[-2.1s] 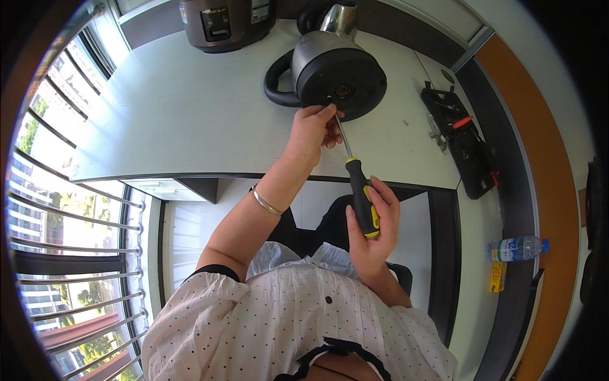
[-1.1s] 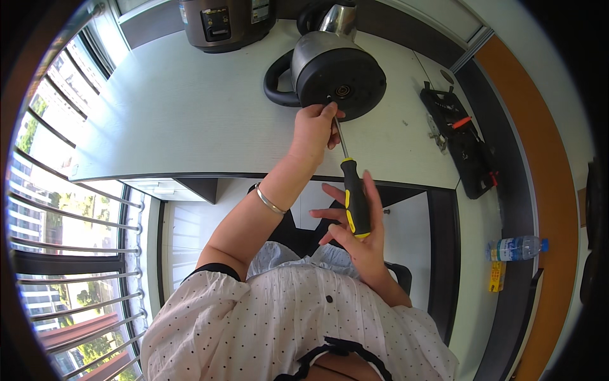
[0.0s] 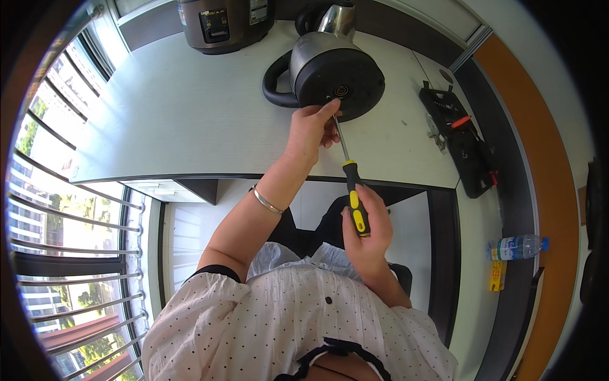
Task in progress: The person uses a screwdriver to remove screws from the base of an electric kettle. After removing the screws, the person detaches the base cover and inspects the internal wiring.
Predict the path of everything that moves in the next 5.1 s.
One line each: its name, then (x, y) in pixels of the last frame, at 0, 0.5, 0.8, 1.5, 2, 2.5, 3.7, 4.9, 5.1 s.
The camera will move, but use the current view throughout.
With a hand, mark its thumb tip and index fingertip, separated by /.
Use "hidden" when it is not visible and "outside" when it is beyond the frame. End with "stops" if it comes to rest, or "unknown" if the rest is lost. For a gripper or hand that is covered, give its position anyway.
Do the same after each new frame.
black and yellow screwdriver: (354, 188) (354, 187) (353, 187) (359, 191) (364, 197) (381, 205) (377, 132) (400, 133) (400, 133)
left hand: (335, 102)/(337, 118) (333, 102)/(339, 115) (330, 102)/(340, 114) (331, 103)/(343, 115) (325, 94)/(339, 111) (329, 101)/(335, 109) (330, 107)/(337, 109) (331, 111)/(338, 118) (331, 115)/(337, 122)
right hand: (347, 211)/(358, 187) (342, 214)/(362, 189) (344, 212)/(365, 188) (350, 214)/(363, 192) (354, 221)/(367, 198) (367, 230)/(384, 207) (358, 150)/(362, 131) (342, 132)/(346, 121) (341, 132)/(343, 124)

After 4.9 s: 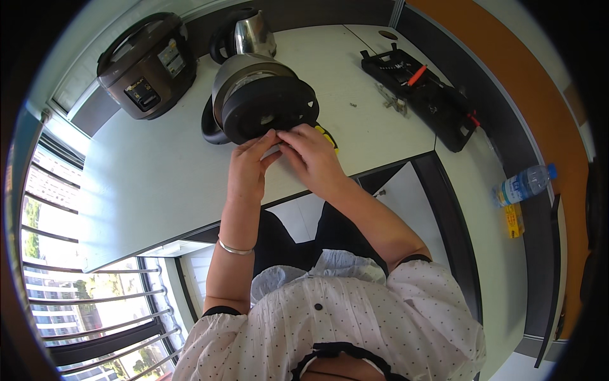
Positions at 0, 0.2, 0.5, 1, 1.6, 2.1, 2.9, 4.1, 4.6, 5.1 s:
black and yellow screwdriver: (325, 136) (325, 136) (325, 136) (325, 136) (325, 136) (325, 136) (324, 141) (339, 114) (339, 115) (334, 113)
round black kettle base cover: (270, 111) (268, 113) (268, 120) (268, 125) (269, 141) (270, 144) (272, 146) stops
left hand: (267, 131)/(278, 133) (269, 135)/(279, 137) (273, 137)/(282, 138) (281, 134)/(290, 136) (282, 149)/(284, 139) (286, 155)/(283, 139) (289, 146)/(280, 124) (287, 156)/(280, 138) (288, 143)/(279, 123) (291, 143)/(279, 120)
right hand: (285, 148)/(282, 136) (284, 148)/(282, 139) (286, 149)/(286, 141) (292, 150)/(296, 145) (347, 126)/(351, 126) (356, 111)/(361, 111) (322, 149)/(319, 128) (354, 129)/(347, 112) (351, 133)/(347, 112) (338, 148)/(333, 118)

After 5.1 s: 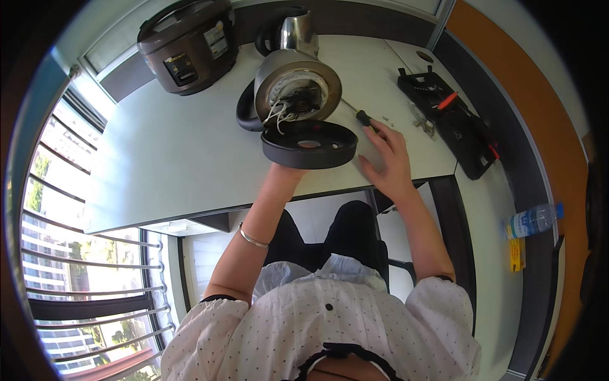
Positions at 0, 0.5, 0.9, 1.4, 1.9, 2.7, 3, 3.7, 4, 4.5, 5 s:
round black kettle base cover: (309, 144) (315, 149) (310, 157) (335, 184) (319, 170) (284, 166) (244, 164) (194, 135) stops
left hand: (324, 143)/(316, 120) (340, 189)/(339, 168) (320, 237)/(326, 217) (251, 245)/(217, 160) (252, 260)/(219, 190) (265, 205)/(257, 194) (213, 196)/(208, 184) (190, 161)/(183, 149) (255, 114)/(240, 94) (273, 94)/(255, 76) (265, 89)/(255, 83)
right hand: (366, 156)/(368, 127) (347, 161)/(350, 145) (344, 169)/(338, 153) (352, 164)/(330, 142) (356, 159)/(332, 142) (345, 158)/(334, 136) (345, 156)/(337, 141) (345, 156)/(337, 145) stops

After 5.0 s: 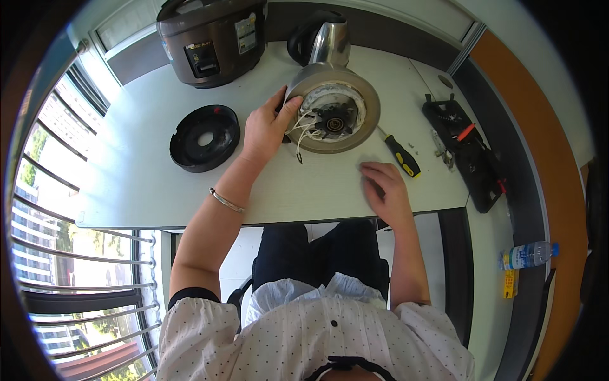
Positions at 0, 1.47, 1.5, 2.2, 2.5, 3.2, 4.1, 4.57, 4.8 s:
left hand: (299, 100)/(284, 89) (319, 118)/(289, 100) (319, 118)/(289, 100) (319, 123)/(288, 99) (310, 122)/(285, 98) (294, 117)/(281, 96) (321, 131)/(291, 99) (329, 138)/(296, 95) (331, 140)/(298, 100)
right hand: (370, 184)/(364, 170) (353, 169)/(353, 148) (354, 169)/(354, 148) (354, 171)/(367, 139) (346, 179)/(358, 138) (345, 180)/(353, 144) (354, 160)/(356, 138) (343, 144)/(344, 124) (343, 143)/(345, 127)

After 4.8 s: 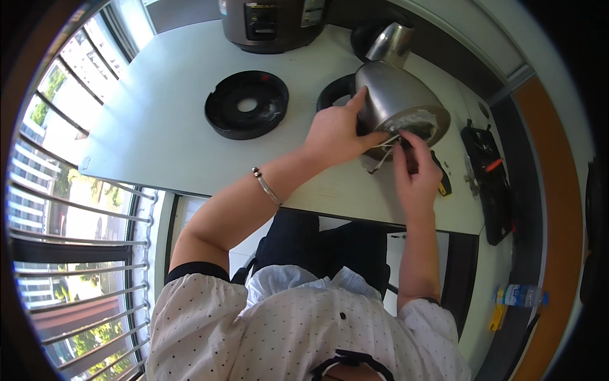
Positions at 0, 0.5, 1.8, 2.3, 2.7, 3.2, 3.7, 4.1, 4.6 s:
right hand: (395, 148)/(402, 133) (396, 150)/(411, 135) (398, 156)/(421, 144) stops

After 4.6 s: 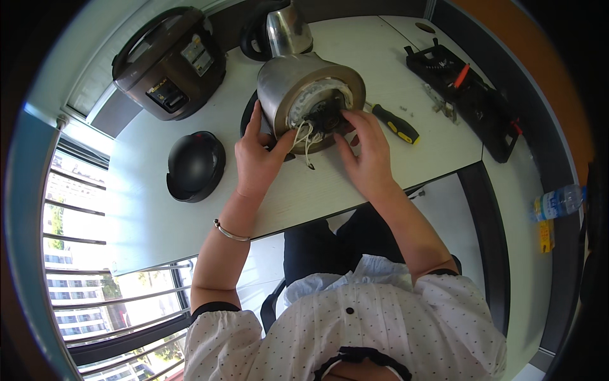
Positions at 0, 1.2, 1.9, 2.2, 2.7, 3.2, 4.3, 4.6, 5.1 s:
left hand: (291, 134)/(255, 105) (279, 127)/(260, 107) (280, 131)/(252, 107) (287, 131)/(255, 106) (293, 130)/(258, 106) (304, 132)/(262, 107) (304, 157)/(272, 100) (302, 158)/(277, 94) (305, 154)/(283, 89)
right hand: (340, 138)/(344, 114) (338, 137)/(343, 114) (336, 139)/(344, 114) (327, 146)/(332, 128) (325, 150)/(326, 129) (328, 149)/(333, 130) (341, 141)/(347, 119) (342, 140)/(349, 116) (346, 132)/(352, 111)

